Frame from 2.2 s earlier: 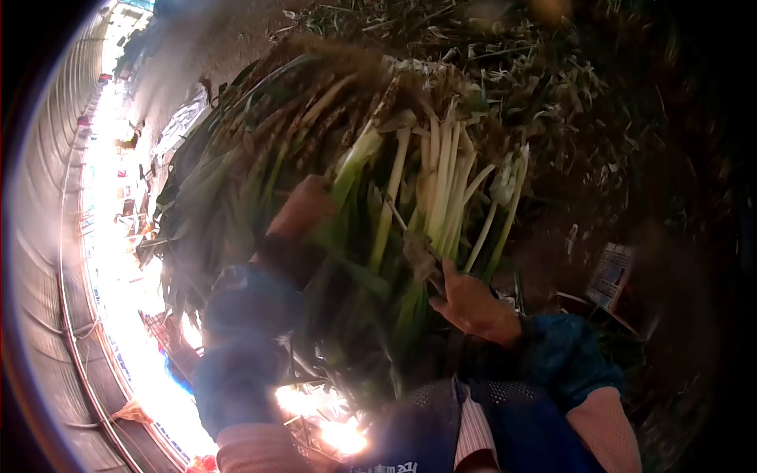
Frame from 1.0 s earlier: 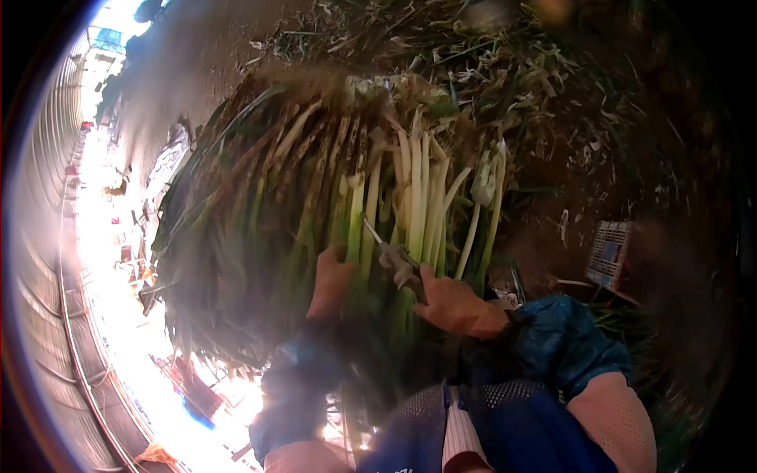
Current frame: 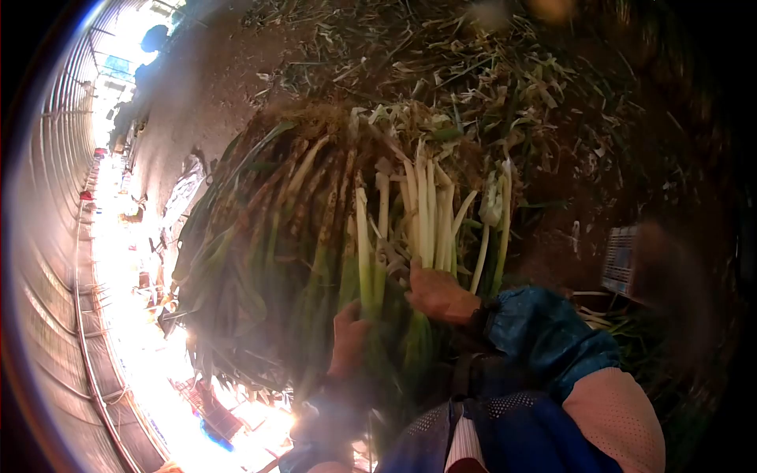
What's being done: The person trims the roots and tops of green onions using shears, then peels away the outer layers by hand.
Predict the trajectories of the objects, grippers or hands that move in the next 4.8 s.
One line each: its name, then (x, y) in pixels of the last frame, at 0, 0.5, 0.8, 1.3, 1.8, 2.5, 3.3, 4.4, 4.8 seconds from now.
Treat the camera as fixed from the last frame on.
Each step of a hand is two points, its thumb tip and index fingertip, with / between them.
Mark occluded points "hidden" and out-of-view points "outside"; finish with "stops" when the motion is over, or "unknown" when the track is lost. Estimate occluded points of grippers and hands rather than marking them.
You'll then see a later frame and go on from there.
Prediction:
cloth-wrapped metal trimming tool: (396, 259) (383, 219) (382, 211) (415, 251) (403, 298) (413, 301) (397, 292) (378, 259) (384, 239)
green onion: (365, 290) (367, 291) (366, 282) (392, 274) stops
green onion: hidden hidden hidden (322, 254) (323, 268) (371, 300) (350, 254) (363, 304) (367, 297)
left hand: (375, 321)/(373, 300) (375, 317)/(373, 302) (369, 321)/(364, 303) (404, 308)/(396, 288) (349, 284)/(341, 277) (371, 317)/(364, 308) (360, 265)/(342, 263) (375, 319)/(368, 307) (377, 320)/(374, 313)
right hand: (411, 294)/(421, 262) (397, 248)/(401, 241) (396, 240)/(395, 235) (434, 294)/(432, 268) (423, 334)/(427, 301) (429, 336)/(436, 298) (415, 328)/(422, 292) (404, 289)/(406, 272) (398, 258)/(400, 248)

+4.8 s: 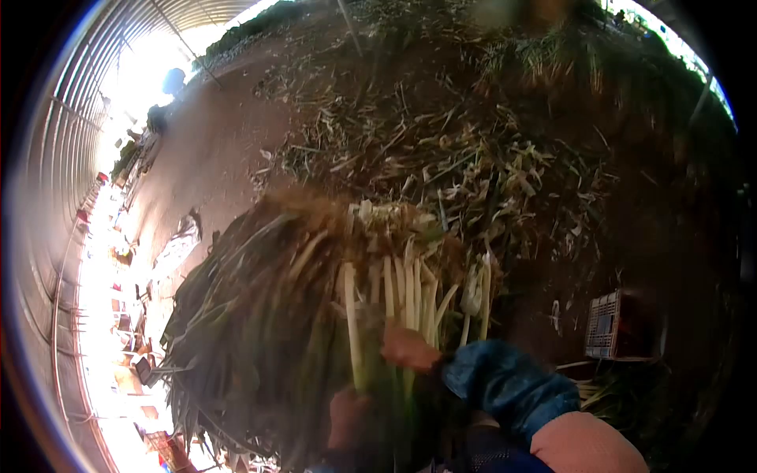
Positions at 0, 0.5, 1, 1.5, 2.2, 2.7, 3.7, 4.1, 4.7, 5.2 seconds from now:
cloth-wrapped metal trimming tool: (374, 328) (390, 353) (381, 366) (363, 387) (381, 380) (383, 414) (358, 321) (409, 338) (404, 317) (391, 298)
green onion: (360, 376) (372, 360) (373, 359) (373, 359) (373, 359) (373, 359) (373, 359) hidden hidden hidden
green onion: hidden (314, 346) (321, 352) (323, 352) (327, 371) (339, 376) (341, 362) (369, 345) (372, 367) (366, 372)
left hand: (366, 397)/(364, 391) (361, 369)/(359, 360) (326, 363)/(313, 360) (329, 372)/(316, 370) (327, 377)/(332, 373) (334, 379)/(343, 376) (352, 376)/(341, 368) (379, 362)/(368, 345) (390, 389)/(377, 377) (391, 392)/(378, 382)
right hand: (386, 344)/(389, 336) (411, 382)/(414, 359) (399, 395)/(405, 372) (388, 417)/(393, 392) (402, 410)/(405, 381) (412, 440)/(412, 410) (378, 345)/(382, 321) (422, 371)/(433, 348) (421, 343)/(424, 325) (400, 318)/(409, 296)

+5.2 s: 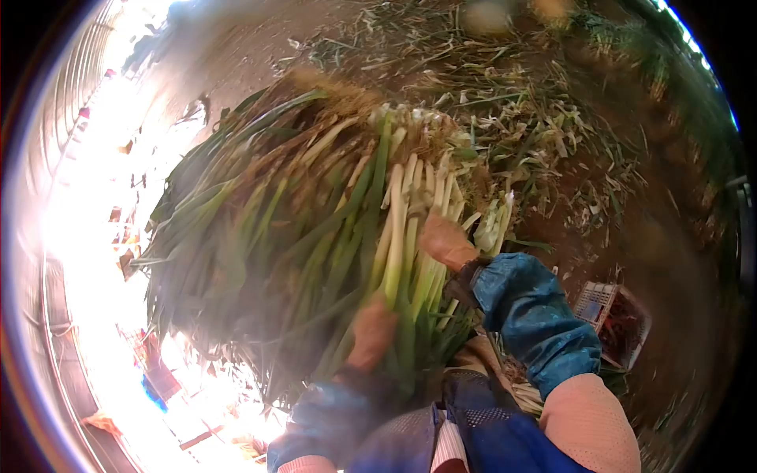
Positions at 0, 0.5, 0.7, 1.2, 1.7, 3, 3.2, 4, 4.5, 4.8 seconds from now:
cloth-wrapped metal trimming tool: (419, 206) (371, 255) (370, 268) (379, 308) (373, 288) (395, 254) (421, 253) (425, 244) (433, 252) (417, 261)
green onion: (388, 287) (374, 272) stops
green onion: hidden (323, 233) (323, 233) (331, 269) (326, 252) (331, 266) (382, 255) (389, 276) (402, 294) (408, 283)
left hand: (395, 314)/(383, 299) (313, 263)/(313, 264) (316, 257)/(314, 253) (330, 259)/(330, 251) (328, 117)/(320, 115) (332, 289)/(320, 271) (369, 290)/(363, 264) (372, 301)/(366, 276) (384, 325)/(379, 301) (395, 317)/(386, 296)
right hand: (424, 231)/(438, 210) (391, 296)/(399, 272) (387, 309)/(397, 280) (403, 347)/(411, 309) (397, 323)/(402, 286) (415, 290)/(423, 260) (429, 295)/(446, 262) (436, 279)/(444, 265) (440, 289)/(455, 260) (432, 298)/(443, 267)

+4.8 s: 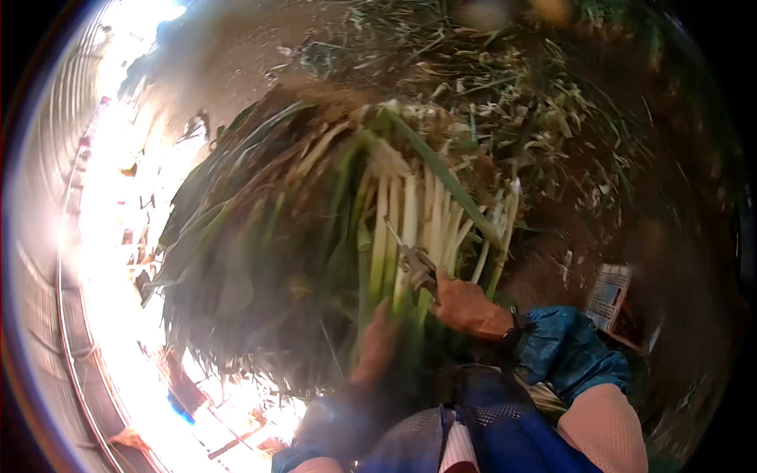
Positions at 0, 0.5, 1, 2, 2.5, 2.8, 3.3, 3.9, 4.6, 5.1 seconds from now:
cloth-wrapped metal trimming tool: (418, 266) (386, 257) (361, 311) (351, 293) (347, 265) (353, 255) (438, 256) (433, 217) (418, 254) (377, 302)
green onion: (400, 296) (341, 269) stops
green onion: hidden (253, 230) (308, 261) (312, 251) (324, 291) (344, 305) (393, 263) (392, 262) hidden hidden
green onion: hidden (236, 229) (236, 229) (236, 229) (236, 229) (236, 229) (236, 229) (236, 229) (244, 230) (336, 253)
left hand: (400, 323)/(390, 302) (254, 241)/(240, 232) (317, 273)/(306, 268) (316, 260)/(312, 255) (328, 306)/(321, 297) (346, 316)/(338, 304) (397, 276)/(390, 266) (393, 278)/(386, 265) (241, 229)/(241, 219) (341, 262)/(328, 253)
right hand: (435, 302)/(445, 269) (400, 302)/(410, 263) (387, 353)/(392, 309) (381, 330)/(385, 289) (375, 303)/(378, 269) (372, 295)/(382, 260) (446, 295)/(463, 267) (436, 255)/(451, 225) (426, 295)/(444, 262) (397, 343)/(407, 305)

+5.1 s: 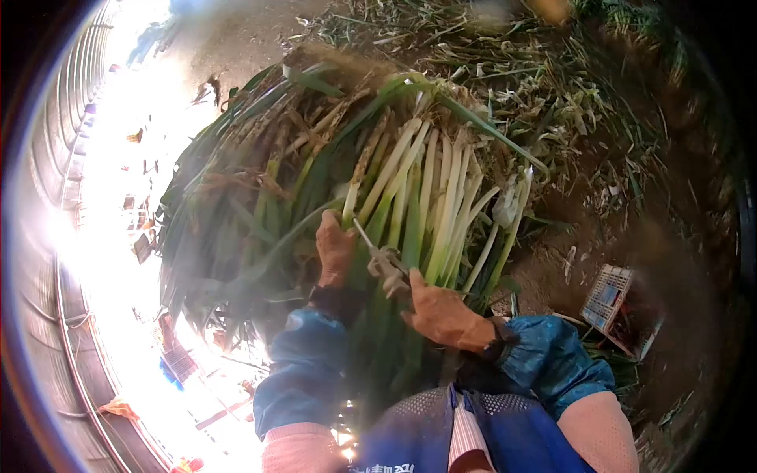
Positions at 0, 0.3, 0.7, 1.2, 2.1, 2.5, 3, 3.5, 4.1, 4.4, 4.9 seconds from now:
cloth-wrapped metal trimming tool: (388, 270) (393, 254) (396, 243) (421, 222) (414, 189) (426, 194) (441, 203) (447, 189) (443, 187) (449, 183) (421, 227)
green onion: (347, 219) (352, 228) (356, 261) (390, 244) (401, 250) (402, 251) (410, 251) (416, 257) (409, 256) (398, 255) (377, 254)
left hand: (353, 227)/(339, 217) (355, 243)/(344, 223) (362, 282)/(351, 259) (390, 267)/(378, 244) (393, 276)/(384, 257) (393, 283)/(387, 259) (403, 282)/(398, 259) (403, 285)/(397, 260) (398, 280)/(391, 259) (391, 272)/(386, 255) (282, 209)/(269, 204)
right hand: (406, 314)/(419, 275) (410, 296)/(422, 257) (410, 283)/(425, 247) (429, 268)/(448, 234) (426, 227)/(437, 198) (431, 234)/(445, 200) (447, 242)/(464, 207) (446, 223)/(466, 200) (444, 222)/(461, 195) (448, 220)/(470, 196) (425, 265)/(445, 233)

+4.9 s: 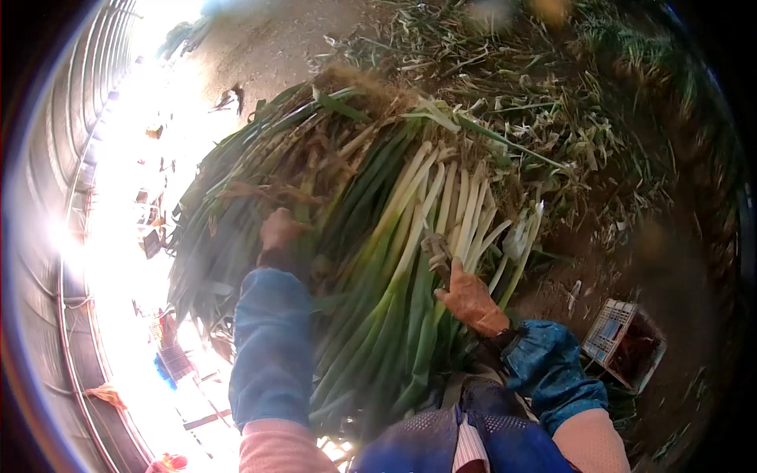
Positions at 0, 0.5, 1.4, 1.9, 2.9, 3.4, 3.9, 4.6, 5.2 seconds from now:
cloth-wrapped metal trimming tool: (438, 254) (389, 294) (391, 273) (394, 243) (432, 249) (416, 250) (420, 265) (404, 318) (407, 308)
green onion: (300, 215) (348, 246) (349, 275) (352, 305) (405, 271) (407, 292) (391, 286) stops
thin green onion: hidden hidden hidden hidden hidden hidden (340, 215) (363, 251) (369, 258)
left hand: (304, 226)/(291, 219) (353, 261)/(339, 256) (346, 291)/(338, 284) (351, 324)/(340, 310) (396, 307)/(384, 284) (388, 323)/(382, 312) (332, 228)/(329, 224) (361, 258)/(368, 257) (364, 258)/(369, 258)
right hand: (439, 291)/(459, 262) (407, 339)/(421, 299) (404, 314)/(421, 279) (411, 280)/(418, 251) (443, 290)/(460, 255) (433, 289)/(445, 254) (429, 306)/(446, 270) (430, 354)/(436, 317) (429, 344)/(437, 313)

